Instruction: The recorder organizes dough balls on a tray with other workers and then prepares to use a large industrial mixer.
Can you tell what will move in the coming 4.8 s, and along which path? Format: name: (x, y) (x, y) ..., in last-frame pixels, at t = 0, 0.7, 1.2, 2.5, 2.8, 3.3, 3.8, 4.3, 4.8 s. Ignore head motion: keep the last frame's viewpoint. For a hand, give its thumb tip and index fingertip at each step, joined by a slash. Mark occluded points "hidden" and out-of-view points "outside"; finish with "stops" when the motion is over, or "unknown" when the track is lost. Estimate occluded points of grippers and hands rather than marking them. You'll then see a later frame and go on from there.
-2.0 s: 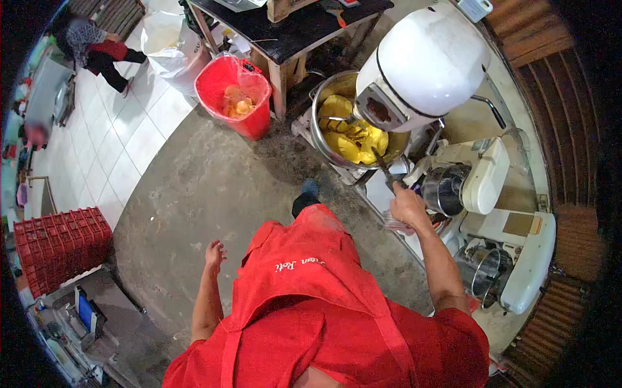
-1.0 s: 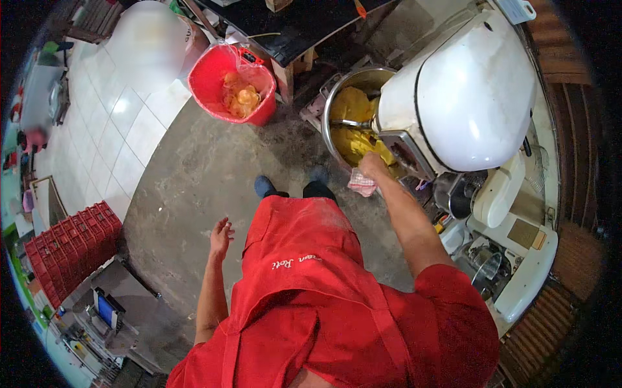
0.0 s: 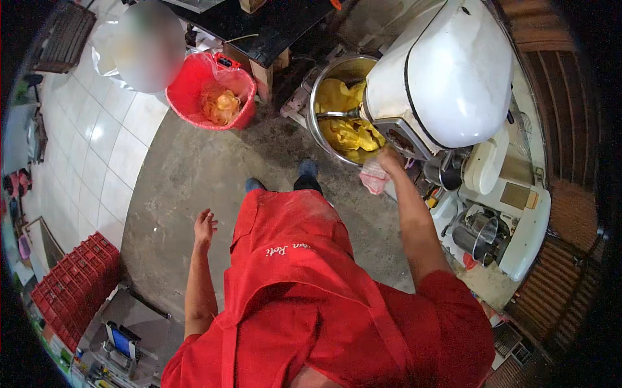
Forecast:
long metal knife: (380, 143) (396, 169) (360, 127) (334, 104) (334, 111) (327, 122) (326, 110) (327, 118) (331, 104)
red and white checkered cloth: (374, 176) (390, 210) (362, 157) (321, 136) (344, 154) (314, 161) (321, 151) (311, 134) (315, 148)
left hand: (209, 214)/(209, 210) (203, 203)/(204, 199) (225, 215)/(225, 210) (186, 186)/(187, 185) (171, 153)/(173, 150) (142, 148)/(145, 148) (165, 141)/(168, 140) (152, 133)/(154, 134) (163, 128)/(167, 128)
right hand: (377, 150)/(380, 153) (402, 182)/(405, 175) (370, 146)/(372, 146) (333, 112)/(338, 113) (332, 127)/(336, 127) (330, 130)/(331, 133) (327, 132)/(330, 133) (328, 121)/(329, 124) (326, 123)/(330, 125)

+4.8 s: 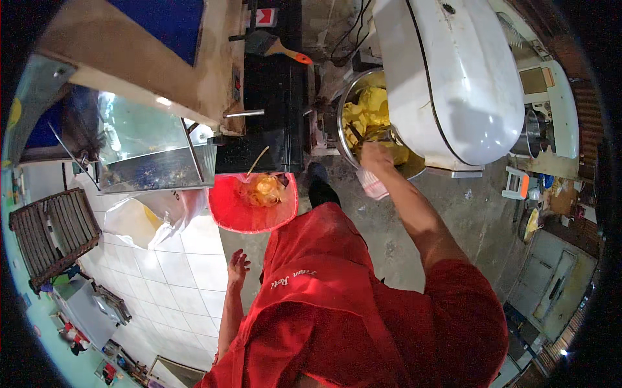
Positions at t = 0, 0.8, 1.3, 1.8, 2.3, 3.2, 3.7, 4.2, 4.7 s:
long metal knife: (357, 137) (365, 140) (370, 142) (371, 113) (368, 144) (370, 143) (372, 153) (375, 164) (404, 167)
red and white checkered cloth: (372, 183) (347, 135) (355, 185) (350, 151) (359, 177) (364, 180) (345, 160) (379, 211) (409, 204)
left hand: (241, 254)/(241, 249) (239, 278)/(239, 276) (241, 266)/(242, 261) (239, 269)/(238, 264) (242, 271)/(242, 266) (246, 264)/(246, 260) (238, 256)/(238, 252) (241, 262)/(242, 258) (237, 256)/(237, 252)
right hand: (366, 157)/(369, 155) (359, 121)/(365, 121) (370, 156)/(374, 150) (362, 125)/(364, 128) (365, 155)/(367, 154) (369, 154)/(370, 150) (353, 134)/(355, 135) (384, 190)/(384, 180) (409, 182)/(408, 178)

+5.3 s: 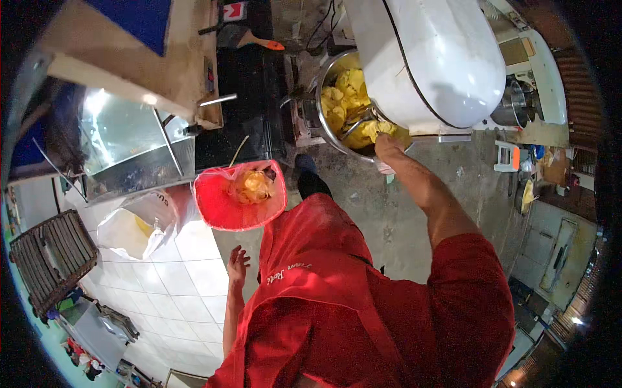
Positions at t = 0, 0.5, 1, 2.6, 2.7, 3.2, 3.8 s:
long metal knife: (378, 126) (383, 170) (357, 176) (370, 170) (382, 181) (353, 137) hidden
red and white checkered cloth: (386, 167) (375, 213) (335, 219) (352, 231) (364, 235) (338, 166) (323, 115)
left hand: (240, 251)/(240, 246) (256, 237)/(258, 232) (337, 213)/(336, 209) (359, 233)/(354, 226) (329, 226)/(331, 219) (237, 240)/(237, 235) (248, 259)/(248, 255)
right hand: (380, 146)/(380, 144) (389, 186)/(381, 193) (352, 194)/(344, 198) (355, 201)/(358, 199) (371, 215)/(376, 211) (344, 146)/(342, 140) (336, 102)/(328, 99)

